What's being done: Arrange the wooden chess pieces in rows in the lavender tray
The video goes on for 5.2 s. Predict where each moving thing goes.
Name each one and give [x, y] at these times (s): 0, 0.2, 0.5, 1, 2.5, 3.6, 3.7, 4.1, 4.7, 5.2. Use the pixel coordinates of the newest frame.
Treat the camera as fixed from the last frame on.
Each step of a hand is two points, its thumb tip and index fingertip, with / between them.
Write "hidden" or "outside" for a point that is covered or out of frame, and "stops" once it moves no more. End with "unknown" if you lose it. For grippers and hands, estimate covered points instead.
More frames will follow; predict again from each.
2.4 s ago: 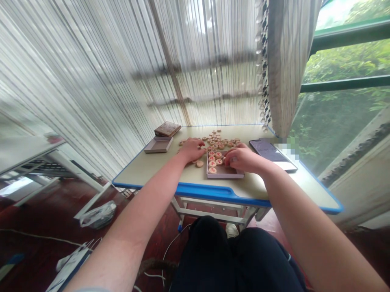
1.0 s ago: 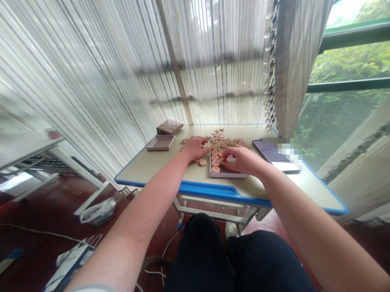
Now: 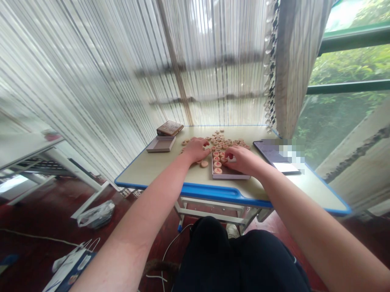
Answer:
round wooden chess piece: hidden hidden hidden hidden [241, 147] [231, 163] [230, 164] [229, 166] [226, 167] [225, 167]
right hand: [226, 162]/[227, 159] [224, 161]/[226, 160] [223, 161]/[224, 160] [236, 144]/[233, 139] [244, 147]/[240, 145] [232, 163]/[232, 162] [232, 165]/[232, 163] [233, 166]/[232, 165] [229, 167]/[234, 165] [232, 150]/[233, 151]

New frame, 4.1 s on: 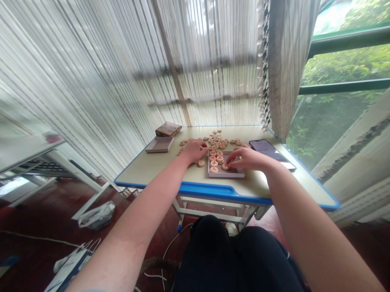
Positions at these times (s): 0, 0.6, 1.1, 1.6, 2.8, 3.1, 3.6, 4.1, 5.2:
right hand: [228, 166]/[228, 165] [225, 167]/[229, 165] [227, 151]/[229, 151] [229, 142]/[229, 148] [241, 150]/[241, 148] [230, 150]/[231, 149] [228, 164]/[227, 163] [223, 167]/[223, 166] [221, 166]/[221, 164]

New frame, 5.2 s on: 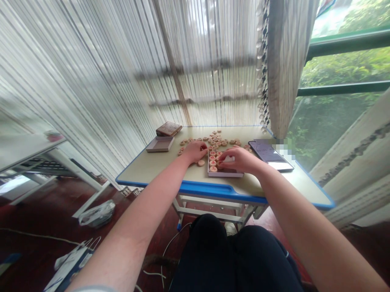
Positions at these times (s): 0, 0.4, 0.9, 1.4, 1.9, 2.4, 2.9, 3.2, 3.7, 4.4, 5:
round wooden chess piece: hidden hidden hidden [246, 155] [244, 154] [242, 153] [241, 152] [235, 151] [229, 164] [227, 170] [224, 171]
left hand: [208, 150]/[207, 150] [207, 150]/[206, 150] [203, 148]/[210, 147] [203, 145]/[209, 144] [213, 143]/[214, 147] [209, 147]/[212, 147] [203, 149]/[211, 146] [204, 149]/[211, 149] [204, 149]/[210, 149] stops
right hand: [220, 165]/[220, 164] [233, 144]/[229, 144] [244, 143]/[239, 141] [257, 135]/[254, 131] [249, 147]/[248, 139] [247, 156]/[241, 151] [243, 153]/[241, 151] [235, 151]/[235, 149] [229, 160]/[229, 162] [232, 167]/[230, 168] [227, 171]/[228, 167]

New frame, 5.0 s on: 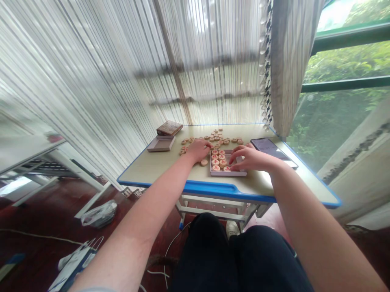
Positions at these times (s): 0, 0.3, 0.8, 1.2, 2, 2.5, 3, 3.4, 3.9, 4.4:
left hand: [209, 147]/[212, 147] [209, 147]/[211, 147] [209, 147]/[211, 147] [209, 147]/[212, 147] [208, 147]/[210, 147] [212, 141]/[209, 145] [219, 139]/[220, 143] [213, 141]/[211, 145] [211, 143]/[212, 139] [221, 144]/[218, 131]
right hand: [231, 169]/[231, 165] [229, 169]/[231, 168] [228, 168]/[229, 165] [224, 162]/[224, 161] [237, 140]/[234, 135] [234, 138]/[235, 133] [232, 137]/[235, 131] [233, 138]/[235, 134] [234, 141]/[232, 135] [224, 147]/[221, 139]

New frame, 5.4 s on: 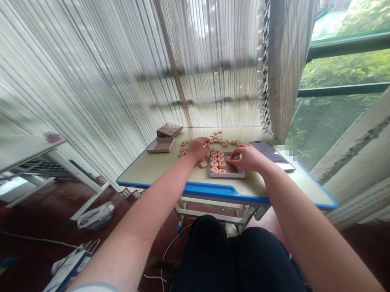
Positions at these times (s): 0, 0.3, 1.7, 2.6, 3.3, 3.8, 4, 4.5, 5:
right hand: [229, 161]/[232, 159] [226, 166]/[226, 162] [224, 167]/[224, 164] [225, 158]/[221, 156] [222, 158]/[220, 157] [229, 151]/[225, 150] [226, 153]/[224, 152] stops

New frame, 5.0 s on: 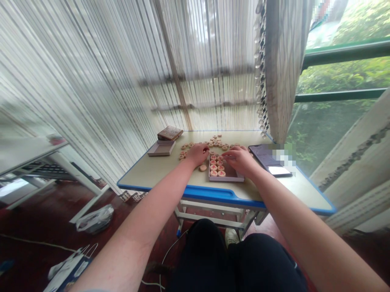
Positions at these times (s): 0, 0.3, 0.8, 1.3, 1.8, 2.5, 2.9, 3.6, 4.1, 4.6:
round wooden chess piece: hidden hidden hidden hidden hidden [211, 148] [210, 149] [216, 146] [225, 146] [231, 156]
left hand: [207, 151]/[210, 150] [207, 148]/[208, 147] [208, 143]/[209, 146] [211, 145]/[211, 152] [213, 145]/[211, 153] [211, 145]/[215, 145] [210, 149]/[212, 148] [217, 147]/[217, 144] [225, 148]/[224, 144] [212, 135]/[210, 132]
right hand: [227, 157]/[223, 156] [231, 155]/[226, 152] [231, 153]/[230, 142] [231, 151]/[229, 145] [229, 151]/[227, 148] [229, 147]/[230, 146] [229, 149]/[228, 149] [227, 153]/[227, 153] [228, 150]/[226, 144] [230, 158]/[232, 156]

